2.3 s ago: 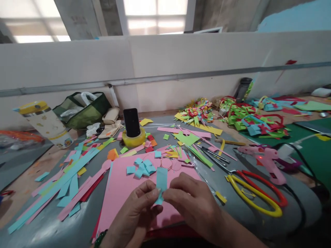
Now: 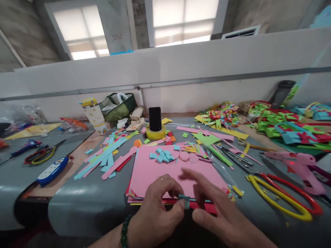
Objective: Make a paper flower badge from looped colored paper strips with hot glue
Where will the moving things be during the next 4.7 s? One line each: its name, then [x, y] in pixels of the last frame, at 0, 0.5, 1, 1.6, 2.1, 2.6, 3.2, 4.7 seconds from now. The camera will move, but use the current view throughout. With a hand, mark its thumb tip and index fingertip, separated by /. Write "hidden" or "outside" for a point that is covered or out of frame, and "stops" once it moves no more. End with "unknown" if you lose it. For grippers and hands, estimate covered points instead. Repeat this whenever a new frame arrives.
short light blue paper strip: [184, 202] [146, 151] hidden hidden hidden hidden hidden hidden
long pink paper strip: [117, 164] [117, 164] [117, 164] [117, 164] [117, 164] [116, 163] [117, 158] [113, 154]
left hand: [181, 199]/[181, 201] [148, 147]/[146, 150] [153, 140]/[152, 144] [146, 130]/[146, 138] [123, 136]/[122, 137] [128, 150]/[128, 151] [128, 149]/[125, 149] [129, 148]/[124, 148]
right hand: [188, 207]/[181, 182] [221, 185]/[217, 183] [165, 153]/[171, 152] [175, 132]/[179, 142] [174, 134]/[174, 131] [171, 136]/[173, 135] [169, 140]/[170, 140] [171, 146]/[170, 149]

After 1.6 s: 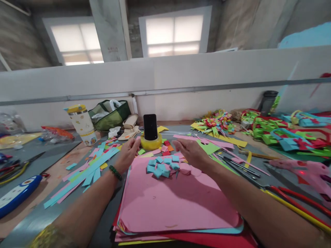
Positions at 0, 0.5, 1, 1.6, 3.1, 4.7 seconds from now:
bunch of red paper strips: [114, 179] [114, 179] [114, 179] [114, 179] [114, 179] [125, 151]
long pink paper strip: [105, 183] [105, 183] [103, 181] [104, 174] [98, 171] hidden
left hand: [141, 138]/[140, 148] [114, 146]/[113, 147] [120, 163]/[119, 163] [119, 162]/[115, 162] [120, 161]/[114, 160] [135, 145]/[133, 144]
right hand: [174, 141]/[179, 152] [173, 143]/[172, 139] [170, 145]/[171, 143] [168, 150]/[168, 149] [170, 157]/[168, 160] [170, 150]/[168, 153]

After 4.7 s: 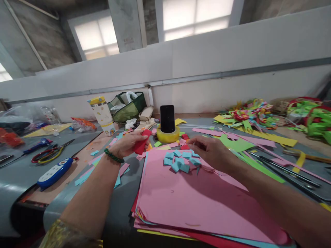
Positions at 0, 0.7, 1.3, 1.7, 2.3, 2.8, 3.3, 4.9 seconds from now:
pink hot glue gun: hidden outside outside outside outside outside outside [228, 189]
bunch of red paper strips: [142, 143] [165, 160] [160, 153] [172, 165] [158, 164] hidden hidden [155, 166]
short red paper strip: hidden hidden hidden hidden [179, 157] [185, 159] [188, 185] hidden
left hand: [152, 138]/[150, 137] [173, 158]/[172, 151] [168, 149]/[165, 147] [186, 163]/[187, 158] [175, 159]/[168, 163] [185, 164]/[178, 147] [183, 185]/[182, 191] unknown
right hand: [190, 145]/[188, 148] [198, 147]/[200, 148] [196, 136]/[199, 145] [180, 156]/[186, 160] [191, 156]/[197, 162] [196, 156]/[202, 162] [247, 174]/[241, 175] [229, 207]/[240, 219]

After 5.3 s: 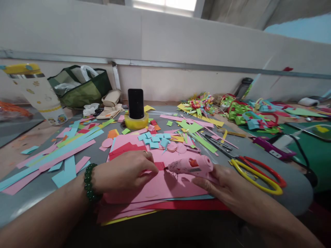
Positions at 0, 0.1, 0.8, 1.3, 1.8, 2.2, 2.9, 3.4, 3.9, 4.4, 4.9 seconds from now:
pink hot glue gun: [193, 165] [193, 165] [196, 161] [202, 164] [243, 149] [264, 141] [271, 141] stops
short red paper strip: hidden [158, 166] [155, 165] [156, 164] [153, 144] [152, 144] [162, 150] [166, 152] [166, 155] [166, 156] [167, 161]
right hand: [191, 177]/[214, 188] [191, 177]/[214, 187] [193, 174]/[212, 185] [198, 174]/[208, 183] unknown

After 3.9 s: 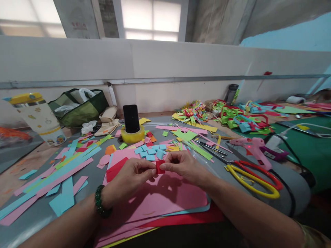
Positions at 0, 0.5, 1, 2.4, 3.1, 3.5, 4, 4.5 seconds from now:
short red paper strip: [160, 167] [160, 168] [162, 173] [142, 166] [153, 158] stops
small red paper loop: hidden hidden hidden [149, 135] [149, 135] [149, 135] [153, 126] [156, 151]
left hand: [158, 171]/[160, 178] [156, 173]/[159, 181] [159, 175]/[159, 179] [141, 172]/[141, 169] [149, 159]/[146, 154] [126, 166]/[123, 160] [126, 170]/[122, 164] [127, 167]/[121, 165]
right hand: [159, 165]/[169, 169] [157, 168]/[168, 170] [164, 170]/[164, 161] [151, 140]/[154, 140] [152, 144]/[157, 144] [148, 133]/[149, 131] [152, 130]/[154, 129] [146, 144]/[147, 143]

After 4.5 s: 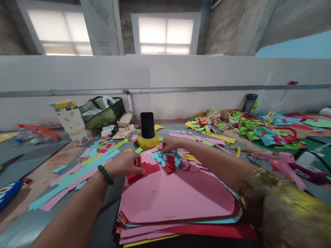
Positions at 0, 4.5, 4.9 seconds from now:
pink hot glue gun: [278, 160] [272, 171] [205, 187]
left hand: [145, 172]/[139, 169] [170, 191]/[167, 200] [167, 204]/[171, 210]
right hand: [160, 151]/[161, 149] [261, 181]/[267, 194] [207, 199]/[224, 209]

